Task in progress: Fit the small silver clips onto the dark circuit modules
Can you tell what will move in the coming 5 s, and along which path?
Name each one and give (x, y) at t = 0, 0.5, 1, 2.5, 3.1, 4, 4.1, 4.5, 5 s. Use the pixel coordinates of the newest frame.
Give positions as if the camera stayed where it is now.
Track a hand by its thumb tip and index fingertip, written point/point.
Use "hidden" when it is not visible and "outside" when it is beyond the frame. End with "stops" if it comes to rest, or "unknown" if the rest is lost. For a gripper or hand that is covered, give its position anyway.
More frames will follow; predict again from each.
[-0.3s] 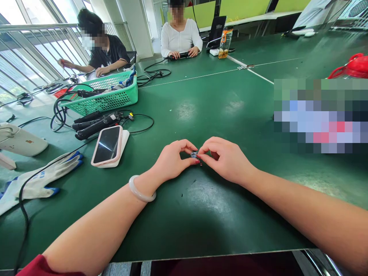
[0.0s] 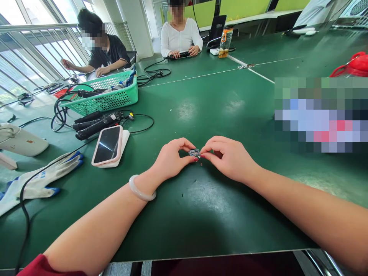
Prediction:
dark circuit module: (194, 153) (191, 151) (190, 151) (195, 157) (195, 157) (192, 148) (194, 150) (191, 145) (190, 144)
left hand: (197, 159)/(194, 151) (193, 155)/(191, 148) (193, 155)/(191, 149) (202, 165)/(194, 156) (202, 165)/(194, 156) (196, 154)/(190, 148) (199, 156)/(192, 149) (197, 151)/(189, 146) (194, 149)/(187, 144)
right hand: (203, 155)/(201, 158) (203, 162)/(204, 166) (198, 163)/(204, 164) (198, 156)/(201, 156) (197, 156)/(202, 157) (201, 151)/(199, 152) (201, 151)/(199, 152) (203, 150)/(196, 147) (201, 159)/(201, 164)

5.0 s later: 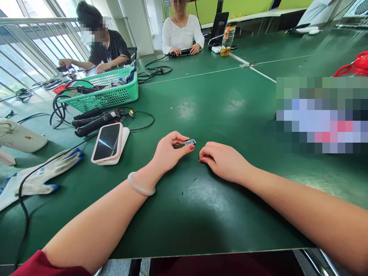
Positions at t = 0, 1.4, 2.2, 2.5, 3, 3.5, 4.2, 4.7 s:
dark circuit module: (190, 143) (196, 154) (196, 151) (192, 151) hidden hidden hidden hidden
left hand: (195, 147)/(187, 142) (202, 163)/(194, 154) (200, 154)/(200, 147) (193, 151)/(197, 145) (143, 137)/(145, 133) (145, 136)/(145, 133) (192, 143)/(195, 138) (194, 144)/(199, 144)
right hand: (202, 157)/(201, 162) (203, 153)/(202, 156) (199, 156)/(203, 153) (196, 158)/(199, 155) (204, 154)/(206, 156) (205, 155)/(205, 157) (200, 157)/(198, 149) (201, 156)/(200, 156)

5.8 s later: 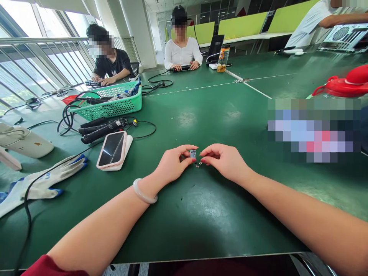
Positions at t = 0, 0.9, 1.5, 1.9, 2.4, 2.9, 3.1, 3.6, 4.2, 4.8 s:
left hand: (194, 159)/(197, 149) (197, 163)/(201, 150) (197, 164)/(203, 147) (196, 163)/(202, 147) (188, 154)/(195, 151) (191, 157)/(195, 152) (191, 158)/(195, 153) (191, 160)/(195, 154) (197, 166)/(195, 158) (200, 168)/(199, 159)
right hand: (202, 158)/(201, 158) (202, 156)/(200, 154) (201, 159)/(200, 154) (202, 158)/(197, 157) (204, 159)/(200, 163) (205, 159)/(205, 163) (204, 160)/(204, 164) (207, 156)/(206, 161) (204, 156)/(204, 162) (200, 160)/(199, 163)

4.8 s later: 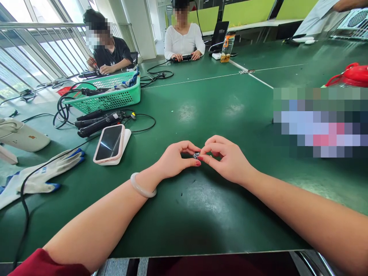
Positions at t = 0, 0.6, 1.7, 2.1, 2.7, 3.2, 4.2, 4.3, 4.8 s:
dark circuit module: (197, 155) (197, 156) (191, 150) (195, 154) (190, 141) (193, 148) (195, 150) (196, 151) (195, 148)
left hand: (202, 164)/(200, 154) (202, 164)/(200, 155) (194, 156)/(193, 148) (200, 162)/(198, 153) (192, 144)/(192, 138) (197, 155)/(194, 147) (199, 156)/(197, 149) (200, 156)/(197, 150) (198, 153)/(196, 147)
right hand: (202, 155)/(201, 158) (202, 156)/(202, 159) (203, 158)/(203, 163) (202, 154)/(200, 157) (200, 157)/(196, 154) (202, 150)/(199, 151) (204, 152)/(198, 150) (205, 152)/(195, 150) (209, 149)/(198, 145)

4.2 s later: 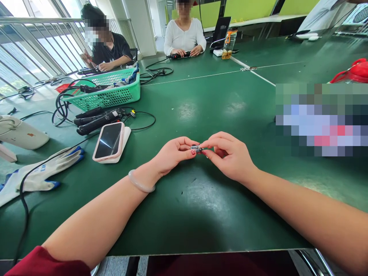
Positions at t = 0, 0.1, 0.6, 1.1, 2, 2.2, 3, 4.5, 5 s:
left hand: (200, 154)/(198, 148) (201, 155)/(198, 148) (199, 151)/(197, 145) (199, 152)/(197, 146) (200, 156)/(198, 148) (200, 157)/(198, 150) (200, 157)/(199, 150) (142, 141)/(143, 139) (148, 134)/(151, 133)
right hand: (205, 151)/(198, 149) (206, 150)/(196, 149) (210, 147)/(199, 143) (210, 153)/(210, 158) (212, 152)/(213, 158) (214, 147)/(212, 153) (204, 152)/(201, 150) (207, 146)/(208, 151) (209, 146)/(207, 151)

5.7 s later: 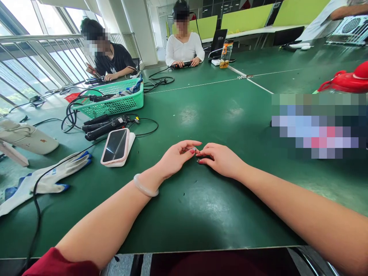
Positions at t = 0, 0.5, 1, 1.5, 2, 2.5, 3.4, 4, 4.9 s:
dark circuit module: (194, 150) (163, 139) (178, 145) (190, 149) (195, 150) (200, 154) (197, 152) stops
left hand: (197, 150)/(201, 144) (164, 140)/(168, 138) (181, 144)/(185, 141) (193, 146)/(198, 146) (194, 154)/(199, 145) (197, 158)/(205, 149) (200, 158)/(200, 150) (196, 155)/(199, 146) (195, 156)/(196, 148)
right hand: (199, 161)/(197, 159) (201, 160)/(204, 163) (204, 153)/(206, 156) (205, 148)/(206, 151) (204, 152)/(201, 153) (203, 153)/(201, 157) (212, 157)/(212, 162) stops

